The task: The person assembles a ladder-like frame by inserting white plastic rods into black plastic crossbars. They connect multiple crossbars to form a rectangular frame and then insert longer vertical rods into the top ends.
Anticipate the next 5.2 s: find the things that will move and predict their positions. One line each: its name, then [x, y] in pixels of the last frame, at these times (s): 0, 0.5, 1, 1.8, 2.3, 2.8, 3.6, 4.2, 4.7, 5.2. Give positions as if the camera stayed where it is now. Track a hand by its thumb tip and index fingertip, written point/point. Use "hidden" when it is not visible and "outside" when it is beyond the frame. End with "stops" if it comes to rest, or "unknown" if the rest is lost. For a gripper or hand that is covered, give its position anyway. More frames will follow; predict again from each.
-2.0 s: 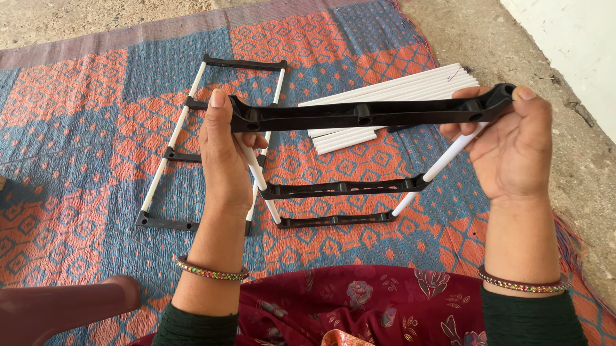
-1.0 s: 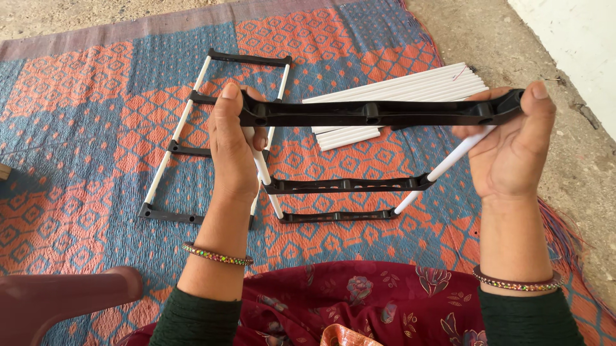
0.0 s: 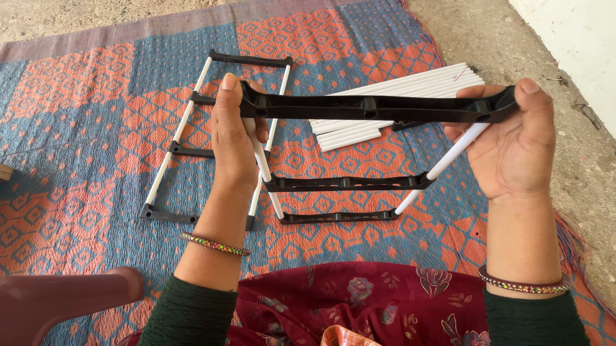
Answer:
black and white three-rung frame: [346, 183] [347, 181] [345, 184] [344, 186] [332, 182] [334, 183] [333, 185] [325, 180] stops
left hand: [223, 78]/[259, 101] [224, 82]/[261, 107] [213, 82]/[260, 109] [223, 88]/[261, 88] [214, 56]/[253, 80] [208, 66]/[248, 87] [211, 70]/[253, 91] [441, 115]/[433, 89] [443, 124]/[426, 95] [443, 135]/[431, 102]
right hand: [536, 89]/[472, 108] [534, 90]/[482, 114] [539, 91]/[476, 119] [546, 97]/[469, 119] [460, 117]/[453, 104] [521, 87]/[446, 115] [514, 87]/[458, 102] [477, 115]/[454, 100] [451, 132]/[444, 116] [487, 99]/[484, 75]

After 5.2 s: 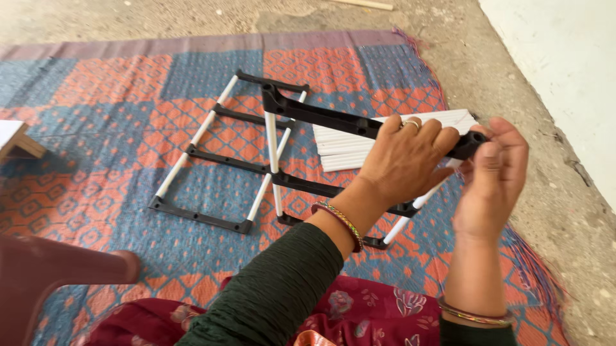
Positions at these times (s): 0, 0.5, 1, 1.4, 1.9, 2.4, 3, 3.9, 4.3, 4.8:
black and white three-rung frame: [342, 193] [346, 193] [345, 195] [346, 196] [342, 192] [348, 198] [359, 203] [362, 196] stops
left hand: [452, 169]/[444, 139] [454, 172]/[453, 133] [452, 174]/[450, 126] [288, 88]/[294, 109] [280, 75]/[282, 111] [274, 84]/[285, 117] [270, 103]/[283, 125] [277, 110]/[296, 135] [298, 22]/[291, 5] [338, 100]/[316, 98]
right hand: [493, 143]/[492, 123] [483, 130]/[453, 123] [488, 134]/[452, 132] [502, 129]/[447, 144] [513, 131]/[454, 151] [523, 138]/[461, 159] [531, 143]/[470, 162] [438, 75]/[431, 91] [439, 76]/[432, 96] [526, 14]/[497, 45]

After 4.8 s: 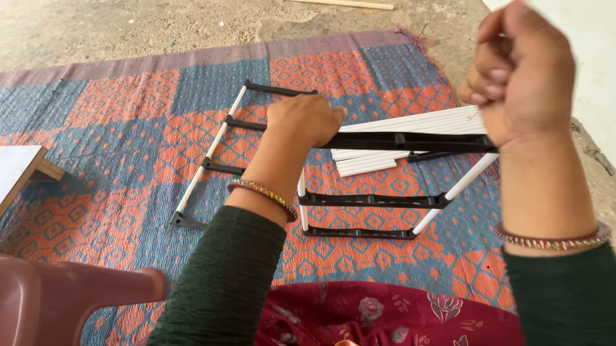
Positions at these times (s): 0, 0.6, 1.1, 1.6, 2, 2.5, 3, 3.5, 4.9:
left hand: [344, 109]/[321, 109] [338, 111]/[319, 116] [341, 110]/[322, 117] [340, 108]/[322, 117] [335, 90]/[338, 86] [399, 140]/[390, 128] [394, 143]/[385, 134] [393, 143]/[393, 136] [348, 164]/[362, 135]
right hand: [521, 18]/[496, 49] [407, 129]/[405, 127] [412, 146]/[409, 136] [401, 146]/[412, 135] [414, 142]/[420, 126] [408, 144]/[415, 126] [409, 146]/[414, 131] [411, 146]/[416, 129] [442, 167]/[427, 169]

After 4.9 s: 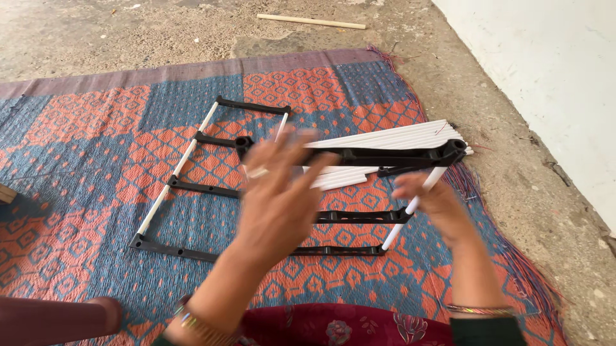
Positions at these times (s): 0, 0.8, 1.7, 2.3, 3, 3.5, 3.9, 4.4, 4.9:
black and white three-rung frame: [337, 216] [311, 224] [293, 231] [293, 228] [290, 228] [290, 230] [328, 205] [303, 228] [313, 234]
black plastic crossbar: [414, 169] [414, 169] [422, 164] [392, 209] stops
short white plastic rod: [342, 184] [342, 184] [342, 184] [342, 184] [340, 190] [361, 197] [424, 151] [470, 162] [261, 73]
left hand: [314, 189]/[326, 159] [255, 221]/[256, 227] [250, 229]/[243, 224] [243, 223]/[241, 223] [246, 222]/[241, 219] [241, 221]/[239, 222] [266, 206]/[265, 193] [242, 178]/[236, 145] [267, 179]/[265, 155]
right hand: [413, 186]/[399, 187] [371, 211]/[369, 211] [385, 195]/[385, 181] [360, 193]/[355, 181] [366, 208]/[355, 191] [376, 204]/[375, 202] [417, 171]/[415, 170] [483, 163]/[471, 164] [277, 118]/[281, 106]

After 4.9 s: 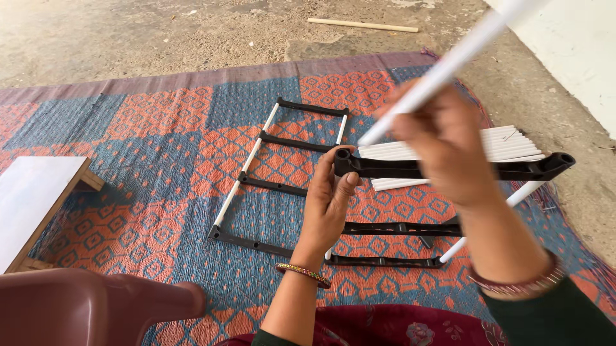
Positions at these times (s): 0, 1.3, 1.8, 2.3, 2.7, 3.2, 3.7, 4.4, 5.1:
black and white three-rung frame: [402, 229] [405, 230] [390, 202] [417, 218] [402, 223] [406, 216] [414, 203] [416, 202] [407, 218]
short white plastic rod: [443, 70] [379, 51] [386, 40] [388, 58] [340, 67] [291, 69] [291, 52] [295, 58] [291, 79]
short white plastic rod: [402, 185] [402, 185] [402, 185] [402, 185] [402, 185] hidden hidden [428, 211] outside
left hand: [358, 173]/[354, 151] outside outside outside [468, 48]/[454, 46] [472, 142]/[433, 165] [472, 137]/[431, 161] [474, 137]/[434, 161] [471, 148]/[432, 170]
right hand: [394, 114]/[397, 102] [343, 132]/[339, 113] [340, 133]/[338, 127] [357, 136]/[356, 113] [500, 154]/[497, 151] [479, 165]/[469, 179] [413, 191]/[414, 190] [424, 202]/[423, 203] [553, 119]/[567, 102]

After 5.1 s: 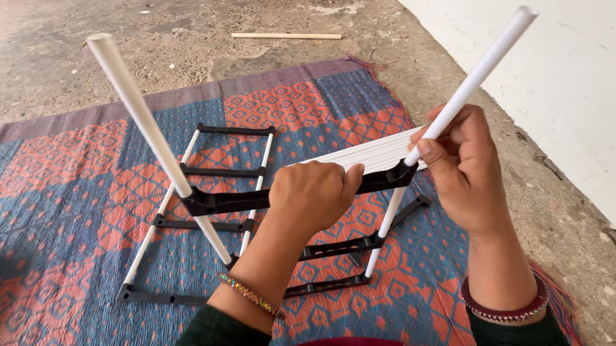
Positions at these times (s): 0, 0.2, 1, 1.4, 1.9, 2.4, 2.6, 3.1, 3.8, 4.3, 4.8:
black and white three-rung frame: [308, 252] [307, 252] [307, 255] [306, 262] [291, 262] [300, 262] [303, 266] [281, 290] [327, 250] [412, 246] [467, 251]
short white plastic rod: [144, 120] [145, 119] [145, 124] [146, 151] [145, 138] [155, 150] [150, 152] [115, 150] [181, 134] [364, 73] [423, 51]
short white plastic rod: [467, 88] [471, 90] [444, 95] [432, 115] [447, 116] [444, 143] [452, 138] [455, 123] [457, 116] outside outside
left hand: [359, 169]/[331, 194] [359, 168]/[331, 193] [359, 171]/[333, 189] [485, 48]/[475, 74] [501, 70]/[491, 105] [446, 152]/[436, 131] [317, 143]/[293, 90] [4, 34]/[98, 118] [236, 229]/[247, 227] [352, 159]/[349, 166] [366, 152]/[383, 164]
right hand: [419, 136]/[429, 118] [423, 139]/[432, 122] [410, 152]/[417, 143] [413, 168]/[408, 155] outside [392, 80]/[394, 56] [401, 68]/[402, 49] outside/[466, 52] [414, 200]/[398, 211] [520, 203]/[520, 192] [606, 220]/[607, 213]

